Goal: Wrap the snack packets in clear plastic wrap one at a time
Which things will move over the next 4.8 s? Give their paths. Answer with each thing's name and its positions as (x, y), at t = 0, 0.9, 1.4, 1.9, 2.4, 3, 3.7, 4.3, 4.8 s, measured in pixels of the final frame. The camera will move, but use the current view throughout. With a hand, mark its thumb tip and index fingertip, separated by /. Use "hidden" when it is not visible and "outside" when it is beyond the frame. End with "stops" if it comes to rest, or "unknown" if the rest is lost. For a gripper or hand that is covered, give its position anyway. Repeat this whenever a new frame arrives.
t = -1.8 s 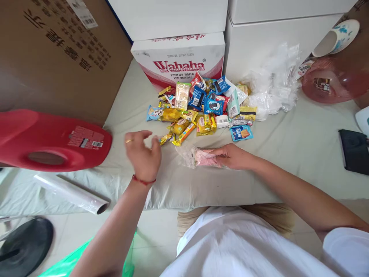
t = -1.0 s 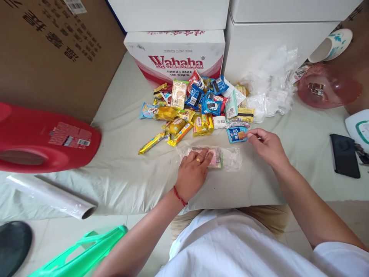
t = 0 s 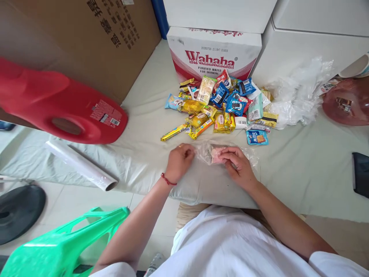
pink snack packet in clear wrap: (220, 155) (220, 154) (220, 156) (220, 153) (222, 153) (219, 153) (219, 154) (232, 156) (232, 157)
left hand: (193, 153)/(195, 152) (188, 148)/(187, 152) (204, 153)/(205, 144) (201, 158)/(201, 148) (183, 143)/(180, 143) (178, 162)/(180, 164) (194, 149)/(190, 154) (219, 152)/(221, 150) (223, 156)/(213, 154)
right hand: (227, 160)/(218, 158) (227, 159)/(219, 158) (225, 160)/(218, 158) (225, 160)/(218, 159) (225, 159)/(214, 151) (207, 162)/(203, 149) (212, 161)/(206, 152) (232, 152)/(225, 143) (244, 159)/(240, 158)

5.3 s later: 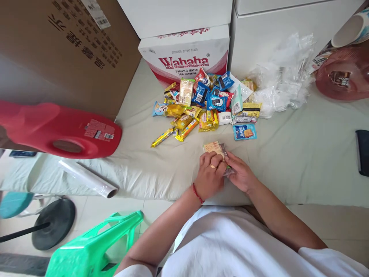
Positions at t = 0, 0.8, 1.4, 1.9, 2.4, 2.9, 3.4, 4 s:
pink snack packet in clear wrap: (216, 155) (266, 129) (352, 78) (359, 80) stops
sheet of clear plastic wrap: hidden hidden hidden hidden (285, 87) (225, 134) (202, 135) (206, 137)
left hand: (223, 173)/(227, 169) (206, 165)/(200, 157) unknown
right hand: (225, 155)/(217, 152) (281, 130)/(282, 117) (362, 49)/(366, 65) (288, 88)/(286, 83) (287, 91)/(291, 92) (227, 135)/(230, 137) (272, 109)/(276, 113) (207, 139)/(207, 139)

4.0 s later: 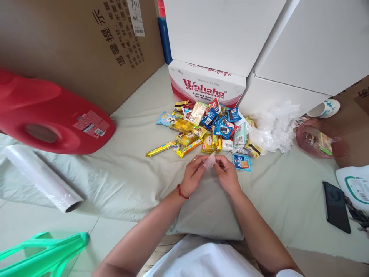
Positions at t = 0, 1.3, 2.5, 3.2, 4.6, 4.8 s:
sheet of clear plastic wrap: (210, 161) hidden (227, 187) (218, 176) (226, 183) (227, 175)
left hand: (209, 165)/(211, 163) (195, 159)/(192, 158) (214, 170)/(211, 172) (206, 161)/(202, 166) (216, 174)/(204, 177) (206, 167)/(197, 171)

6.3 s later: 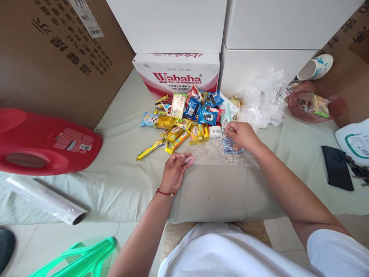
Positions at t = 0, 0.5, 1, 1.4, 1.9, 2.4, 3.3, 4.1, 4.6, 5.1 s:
sheet of clear plastic wrap: (219, 153) (218, 153) (217, 165) (222, 182) (242, 178) (221, 176) (195, 196) (191, 177) (199, 185) (206, 184)
left hand: (187, 154)/(183, 160) (188, 156)/(183, 161) (184, 151)/(181, 155) (180, 161)/(171, 154) (221, 174)/(228, 167) (186, 154)/(185, 166) (172, 170)/(177, 177) (175, 182)/(167, 171) (161, 185)/(167, 179) (189, 175)/(189, 161)
right hand: (226, 131)/(225, 132) (225, 131)/(225, 134) (242, 171)/(240, 171) (223, 213)/(222, 218) (225, 211)/(224, 215) (234, 223)/(236, 231) (208, 170)/(208, 174) (210, 160)/(205, 153) (220, 179)/(214, 174) (239, 191)/(228, 197)

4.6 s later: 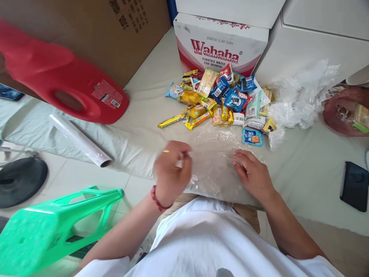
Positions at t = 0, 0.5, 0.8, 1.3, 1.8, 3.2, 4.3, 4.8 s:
sheet of clear plastic wrap: (214, 163) (220, 164) (221, 161) (222, 166) stops
mint green snack packet: (253, 105) (253, 105) (253, 105) (253, 105) (253, 105) (217, 157) (226, 157) (226, 157)
white snack packet: (260, 92) (260, 92) (260, 92) (260, 92) (260, 92) (260, 92) (255, 92) (254, 130)
left hand: (184, 151)/(190, 148) (204, 153)/(206, 141) (207, 146)/(209, 135) (204, 154)/(205, 138) (211, 148)/(212, 136) (205, 146)/(209, 134) stops
right hand: (234, 164)/(229, 158) (250, 180)/(238, 182) (226, 176)/(216, 168) (233, 152)/(227, 143) (228, 159)/(222, 157) (221, 167)/(214, 155) (250, 106)/(257, 91) (263, 126)/(257, 119)

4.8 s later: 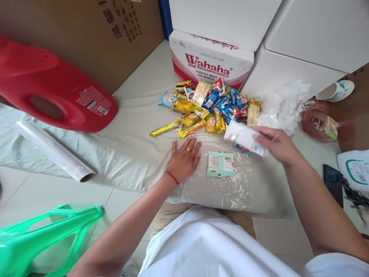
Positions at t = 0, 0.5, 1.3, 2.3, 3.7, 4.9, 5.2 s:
sheet of clear plastic wrap: (217, 174) (217, 174) (217, 174) (217, 174) (217, 173) (217, 160) (216, 159)
white snack packet: (245, 138) (217, 157) (219, 166) (215, 164) (215, 168) (220, 167) (219, 166)
left hand: (199, 154)/(201, 143) (199, 154)/(201, 142) (198, 153)/(199, 141) (189, 173)/(192, 159) (183, 202)/(191, 201) (212, 173)/(221, 167) (211, 169)/(218, 162)
right hand: (253, 134)/(247, 128) (220, 166)/(214, 157) (221, 173)/(216, 166) (215, 178)/(212, 159) (241, 209)/(234, 204) (219, 142)/(213, 137) (217, 139)/(217, 142)

